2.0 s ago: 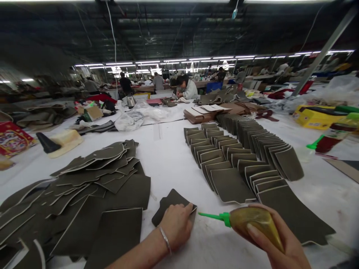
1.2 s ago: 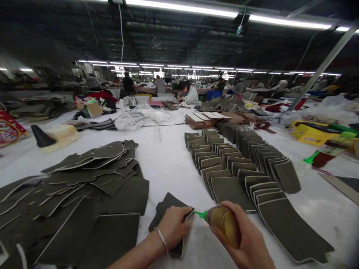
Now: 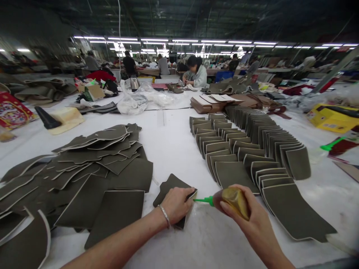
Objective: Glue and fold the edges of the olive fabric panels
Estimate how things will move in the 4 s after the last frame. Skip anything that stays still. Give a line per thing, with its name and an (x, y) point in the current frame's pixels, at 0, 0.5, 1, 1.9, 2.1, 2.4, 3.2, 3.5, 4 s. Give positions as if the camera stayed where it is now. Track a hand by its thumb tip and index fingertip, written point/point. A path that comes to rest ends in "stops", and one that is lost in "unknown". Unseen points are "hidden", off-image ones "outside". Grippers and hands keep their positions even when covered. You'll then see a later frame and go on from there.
glue squeeze bottle with green nozzle: (231, 202) (228, 216) (230, 217) (228, 222) (232, 215) (233, 210) (233, 207) (235, 204) (234, 208)
right hand: (223, 202)/(230, 192) (222, 214)/(227, 200) (223, 220)/(228, 206) (224, 221)/(228, 205) (226, 217)/(230, 202) (229, 211)/(233, 197) (229, 209)/(234, 195) (230, 204)/(237, 191) (229, 208)/(235, 196)

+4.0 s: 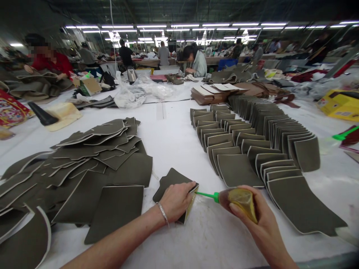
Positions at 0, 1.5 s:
glue squeeze bottle with green nozzle: (237, 203) (285, 238)
left hand: (189, 193)/(198, 184) (167, 182)/(167, 173)
right hand: (232, 203)/(239, 190) (302, 229)/(282, 216)

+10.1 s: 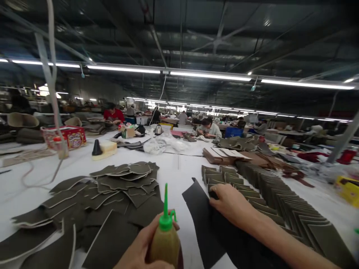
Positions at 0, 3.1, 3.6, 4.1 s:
glue squeeze bottle with green nozzle: (165, 245) hidden (210, 259) outside
black cloth piece: (210, 226) hidden outside (267, 259)
right hand: (212, 198)/(217, 204) outside unknown

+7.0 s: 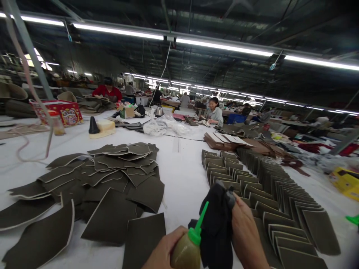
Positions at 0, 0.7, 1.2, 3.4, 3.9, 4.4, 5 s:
glue squeeze bottle with green nozzle: (187, 253) (189, 245) (185, 239) hidden hidden (208, 235) (199, 245)
black cloth piece: (216, 226) (202, 220) (217, 213) outside outside hidden hidden
left hand: outside/(194, 246) (192, 261)/(193, 232) (185, 252)/(187, 228) unknown
right hand: (222, 191)/(222, 195) (206, 211)/(203, 211) (232, 205)/(228, 201) outside unknown

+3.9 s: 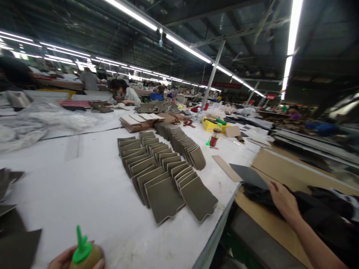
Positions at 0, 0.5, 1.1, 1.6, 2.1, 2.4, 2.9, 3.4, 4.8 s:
glue squeeze bottle with green nozzle: hidden (100, 267) outside outside (116, 264) outside outside outside outside

